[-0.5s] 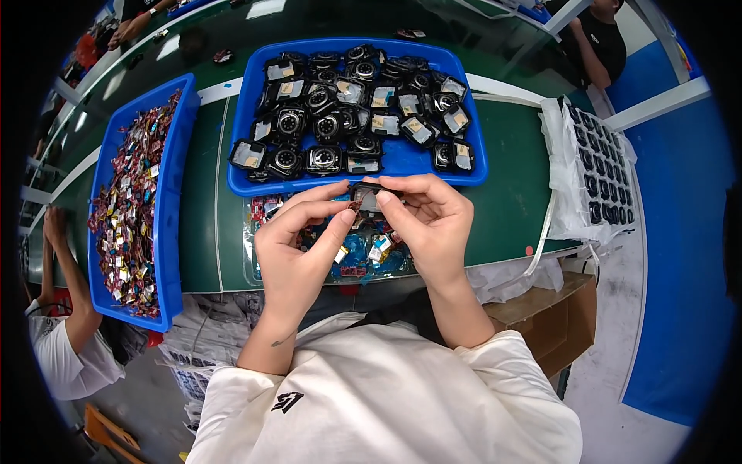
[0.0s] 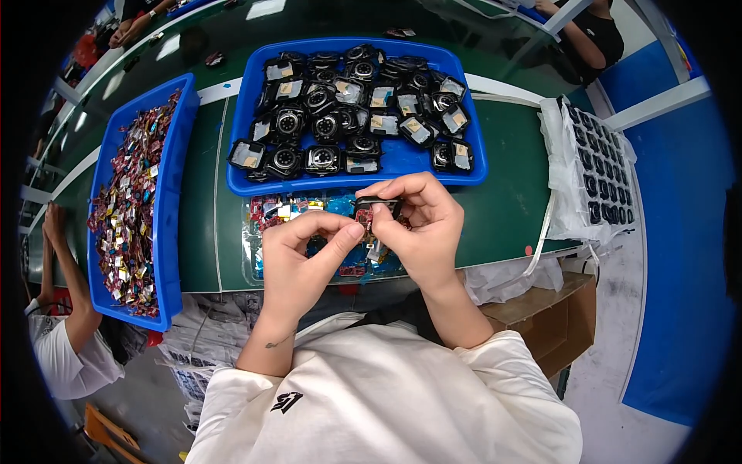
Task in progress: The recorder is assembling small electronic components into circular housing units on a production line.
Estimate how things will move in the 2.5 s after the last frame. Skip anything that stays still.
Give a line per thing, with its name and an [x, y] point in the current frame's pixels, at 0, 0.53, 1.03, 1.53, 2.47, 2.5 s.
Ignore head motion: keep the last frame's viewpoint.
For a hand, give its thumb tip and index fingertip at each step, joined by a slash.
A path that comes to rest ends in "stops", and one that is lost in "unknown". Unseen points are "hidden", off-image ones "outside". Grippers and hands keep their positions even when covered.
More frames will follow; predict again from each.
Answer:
black watch housing with wired components: [376, 212] [371, 214] [402, 222] [498, 58] hidden hidden
left hand: [358, 230]/[354, 226] [349, 220]/[340, 214] [346, 237]/[335, 234] [222, 221]/[234, 231] [240, 219]/[247, 230] [240, 219]/[247, 230]
right hand: [372, 208]/[380, 194] [368, 217]/[379, 201] [412, 214]/[401, 185] [508, 61]/[513, 63] [476, 64]/[476, 63] [474, 63]/[475, 64]

